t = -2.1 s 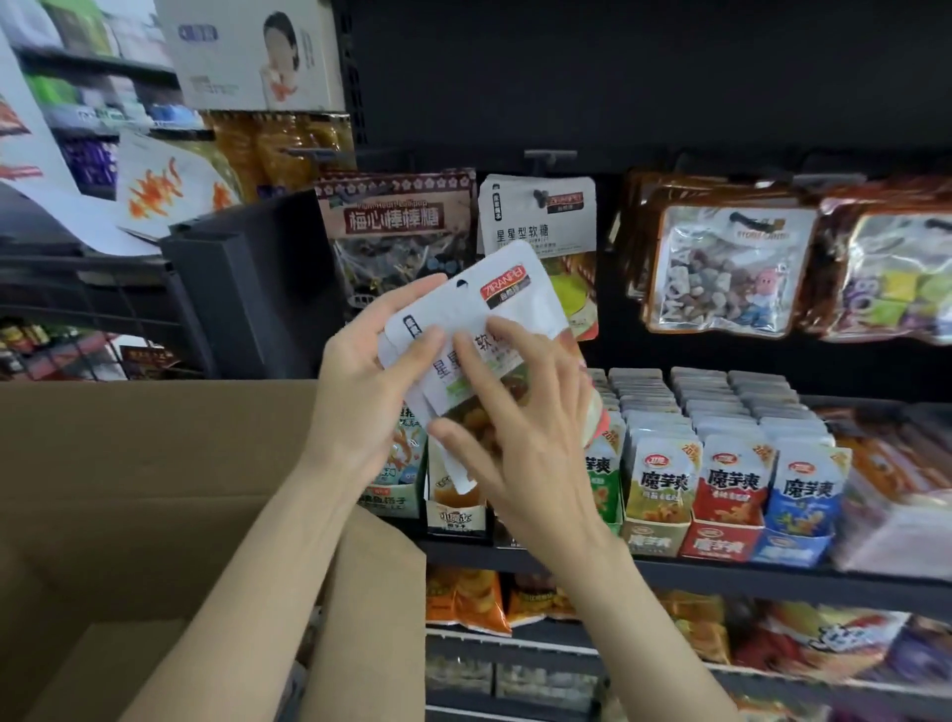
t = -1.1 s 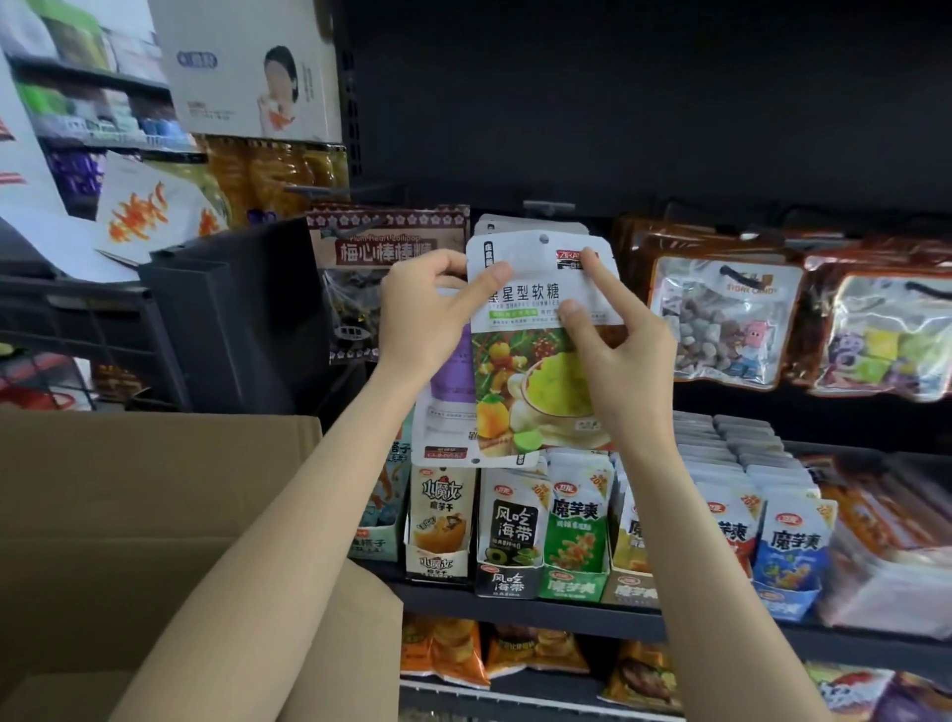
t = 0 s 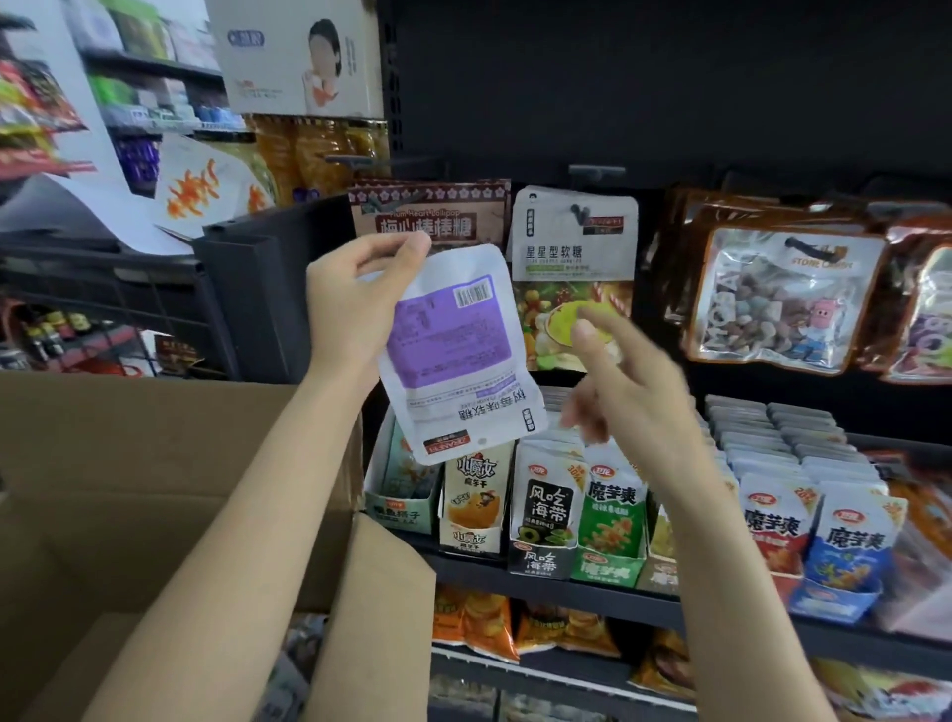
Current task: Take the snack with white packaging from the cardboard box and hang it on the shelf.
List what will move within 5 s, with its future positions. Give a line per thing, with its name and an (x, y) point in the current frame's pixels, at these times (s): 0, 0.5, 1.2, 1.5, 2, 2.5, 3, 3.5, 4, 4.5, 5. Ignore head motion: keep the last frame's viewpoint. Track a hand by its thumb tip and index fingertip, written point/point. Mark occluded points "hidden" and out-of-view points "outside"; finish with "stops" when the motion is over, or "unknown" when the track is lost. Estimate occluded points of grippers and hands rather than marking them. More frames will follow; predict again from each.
white and purple raspberry gummy pouch: (458, 354) (539, 390) (574, 311) (570, 315) (564, 268) stops
white and green star gummy pouch: hidden hidden hidden hidden hidden hidden outside outside outside outside (193, 557)
white and green star gummy pouch: hidden hidden hidden hidden hidden hidden (255, 704) (255, 704) outside outside (78, 534)
white and green star gummy pouch: hidden hidden hidden hidden hidden hidden outside outside outside (277, 670) (243, 533)
orange-edged stone candy pouch: hidden hidden hidden hidden hidden hidden (327, 651) (327, 651) (327, 651) (312, 619) (203, 679)
left hand: (423, 227)/(422, 231) (505, 393)/(519, 388) (565, 298)/(510, 204) (567, 293)/(516, 213) (559, 273)/(516, 193) (466, 366)/(466, 346) (124, 693)/(145, 640) (228, 716)/(303, 610) outside/(326, 689) outside/(280, 719) (159, 496)/(160, 491)
right hand: (577, 322)/(570, 304) (562, 403)/(580, 375) (602, 315)/(633, 223) (600, 308)/(632, 229) (574, 324)/(602, 244) (577, 396)/(558, 373) (270, 616)/(251, 608) (340, 585)/(342, 540) (335, 581)/(337, 546) (340, 580)/(342, 554) (277, 541)/(278, 501)

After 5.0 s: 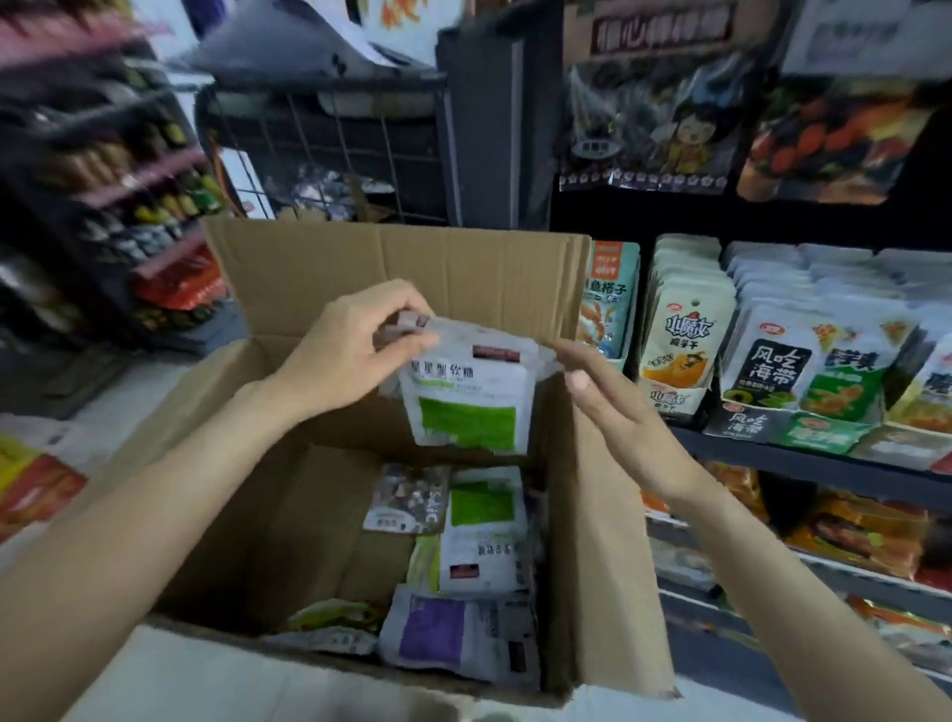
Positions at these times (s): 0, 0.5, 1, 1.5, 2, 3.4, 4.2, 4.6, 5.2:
white and green star gummy pouch: (469, 387) (747, 296) outside outside outside outside outside outside outside
white and green star gummy pouch: (416, 350) (799, 95) (874, 190) (891, 197) outside outside (830, 204) (901, 200) outside
white and green star gummy pouch: (538, 362) (887, 196) (783, 241) (799, 140) hidden (864, 102) (701, 162) (722, 164) outside
left hand: (438, 329)/(428, 327) (653, 179)/(645, 180) (800, 250)/(797, 200) (791, 207)/(762, 168) (835, 170)/(836, 105) (917, 189)/(873, 127) (740, 235)/(713, 184) (782, 227)/(714, 173) (895, 241)/(920, 198)
right hand: (558, 374)/(537, 341) (736, 309)/(742, 254) (887, 263)/(917, 210) (829, 342)/(843, 224) outside outside (896, 134)/(931, 70) (812, 250)/(831, 210) outside

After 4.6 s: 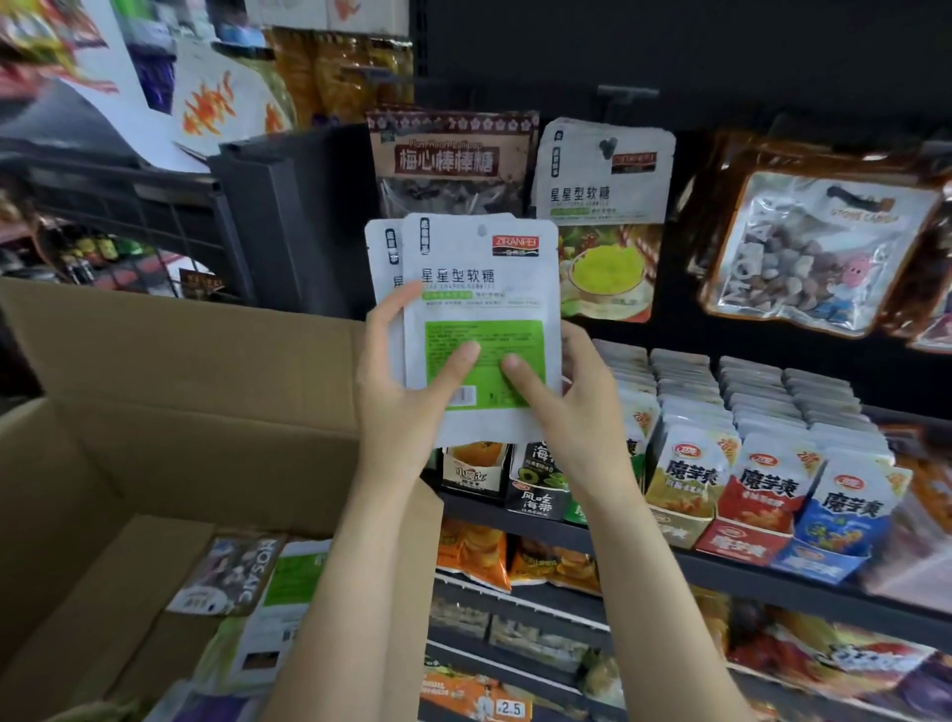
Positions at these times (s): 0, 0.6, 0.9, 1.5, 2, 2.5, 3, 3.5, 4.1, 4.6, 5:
white and green star gummy pouch: (482, 327) (526, 270) (547, 242) (600, 190) (587, 192) (594, 122) (594, 122) hidden hidden hidden hidden
white and green star gummy pouch: (387, 283) (578, 301) (614, 325) (623, 329) (609, 320) (620, 274) (591, 263) (590, 219) (576, 256) stops
left hand: (467, 335)/(419, 285) (549, 353)/(562, 320) (558, 315)/(526, 245) (549, 186)/(537, 128) (549, 210)/(546, 156) (543, 212)/(540, 173) (558, 269)/(533, 165) (562, 247)/(544, 150) (235, 439)/(269, 436) (101, 567)/(145, 515) (222, 567)/(246, 512)
right hand: (504, 354)/(523, 322) (567, 319)/(577, 296) (640, 314)/(660, 294) (666, 301)/(708, 216) (648, 292)/(670, 206) (667, 248)/(701, 147) (631, 234)/(648, 152) (589, 238)/(635, 185) (442, 430)/(427, 422) (208, 532)/(197, 513) (255, 560)/(266, 536)

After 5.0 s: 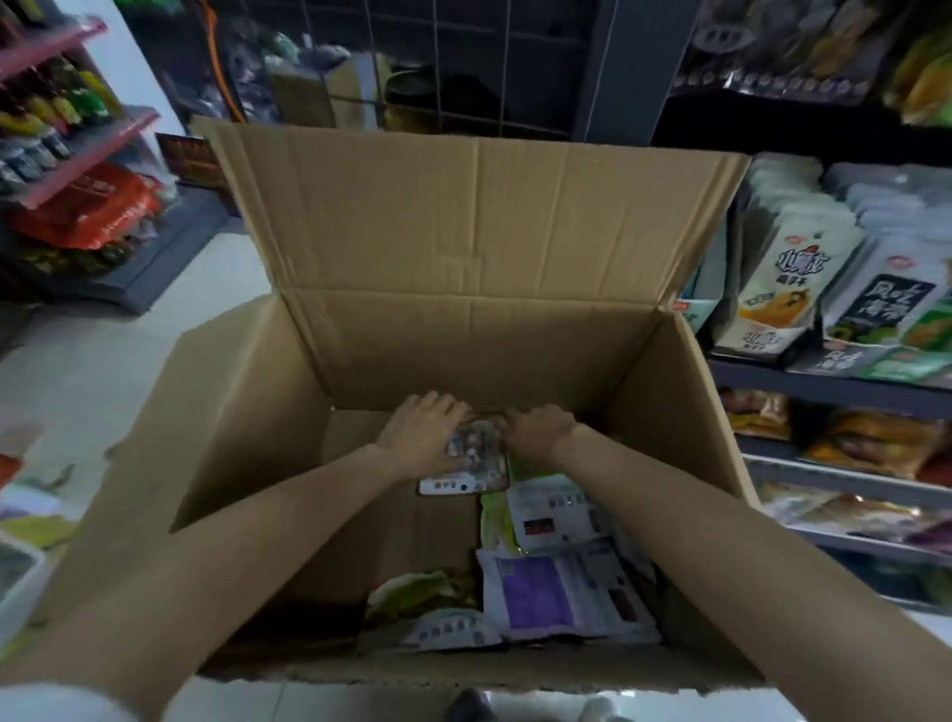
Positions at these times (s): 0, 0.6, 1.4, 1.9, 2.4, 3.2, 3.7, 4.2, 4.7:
white and green star gummy pouch: (547, 503) (543, 509) (561, 487) (797, 197) outside outside outside outside outside
white and purple raspberry gummy pouch: hidden hidden (635, 492) (669, 332) outside outside outside outside outside
orange-edged stone candy pouch: (466, 457) (478, 464) (479, 416) (510, 204) (858, 263) outside outside outside outside
left hand: (474, 453)/(469, 399) (478, 495)/(487, 415) (455, 429)/(504, 362) (490, 194)/(508, 146) (922, 318)/(885, 242) outside outside outside outside
right hand: (507, 444)/(496, 420) (521, 507)/(499, 410) (559, 437)/(530, 403) (804, 244)/(857, 205) outside outside outside outside outside

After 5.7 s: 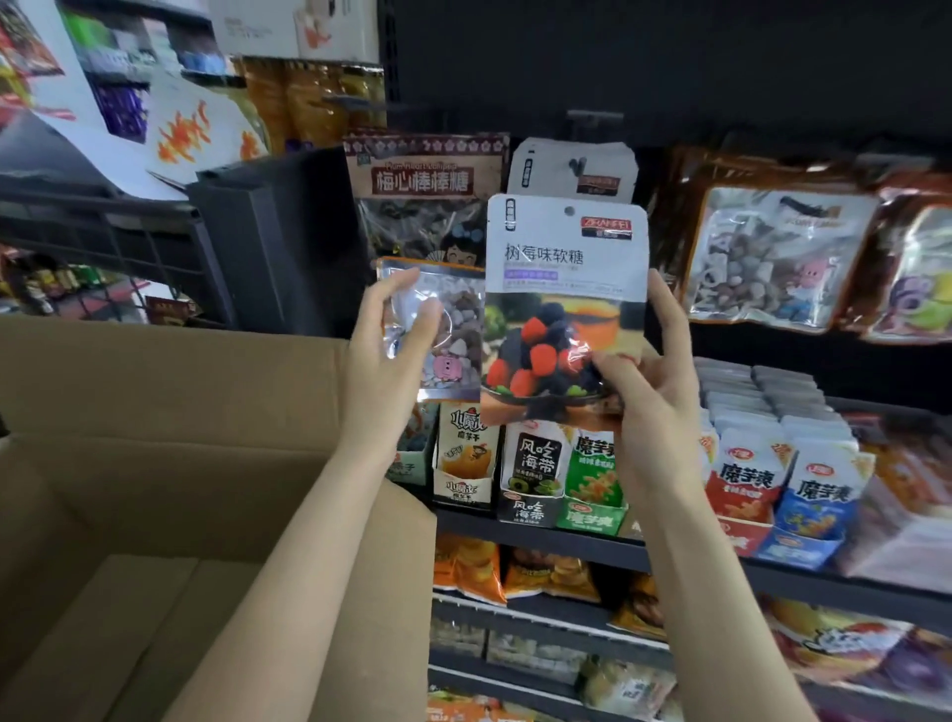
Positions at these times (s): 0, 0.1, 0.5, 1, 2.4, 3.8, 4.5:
white and purple raspberry gummy pouch: (565, 310) (561, 287) (567, 254) (569, 265) (567, 229) stops
orange-edged stone candy pouch: (439, 327) (442, 311) (468, 296) (470, 300) (665, 354) (785, 252) (643, 309)
left hand: (447, 300)/(421, 266) (494, 315)/(442, 258) (520, 318)/(477, 239) (516, 320)/(477, 242) (625, 333)/(591, 250) (739, 276)/(711, 204) (123, 542)/(150, 515)
right hand: (595, 351)/(643, 272) (592, 330)/(645, 251) (599, 297)/(624, 219) (586, 222)/(621, 166) (734, 300)/(764, 287) (763, 282)/(806, 239) (347, 549)/(324, 546)

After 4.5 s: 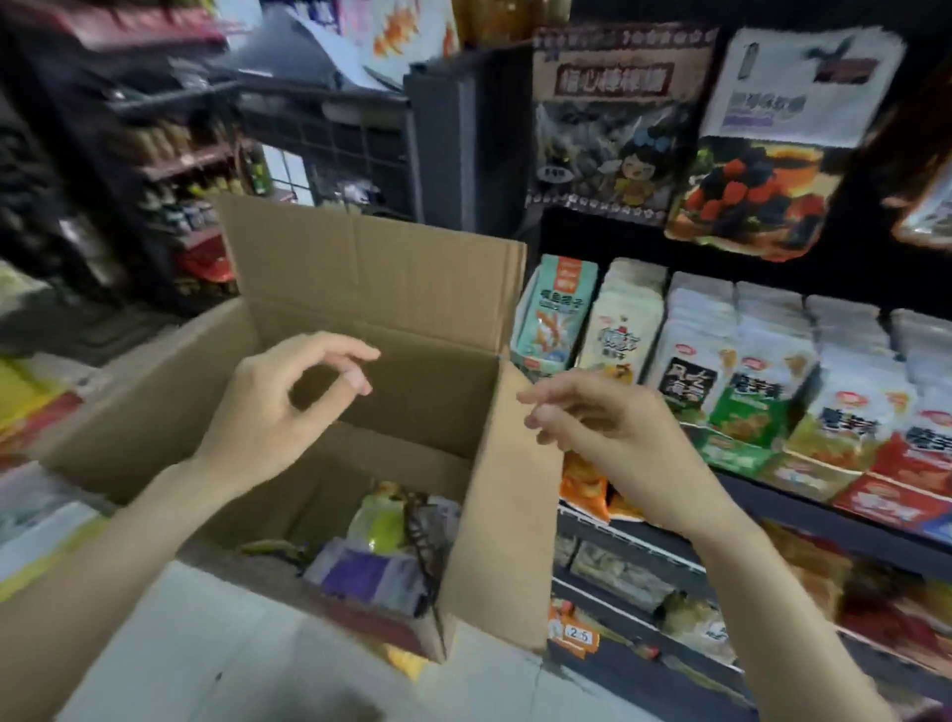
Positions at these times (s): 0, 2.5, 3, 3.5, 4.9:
orange-edged stone candy pouch: hidden (426, 423) (430, 434) (426, 430) outside
white and green star gummy pouch: (275, 554) (333, 540) (334, 527) (336, 513) (926, 383)
white and purple raspberry gummy pouch: (367, 576) (367, 576) (336, 556) (303, 535) (908, 277)
left hand: (367, 370)/(379, 356) (367, 527)/(397, 499) unknown
right hand: (533, 412)/(515, 405) (449, 410)/(454, 402) (459, 415)/(455, 400) (452, 411)/(451, 404) outside

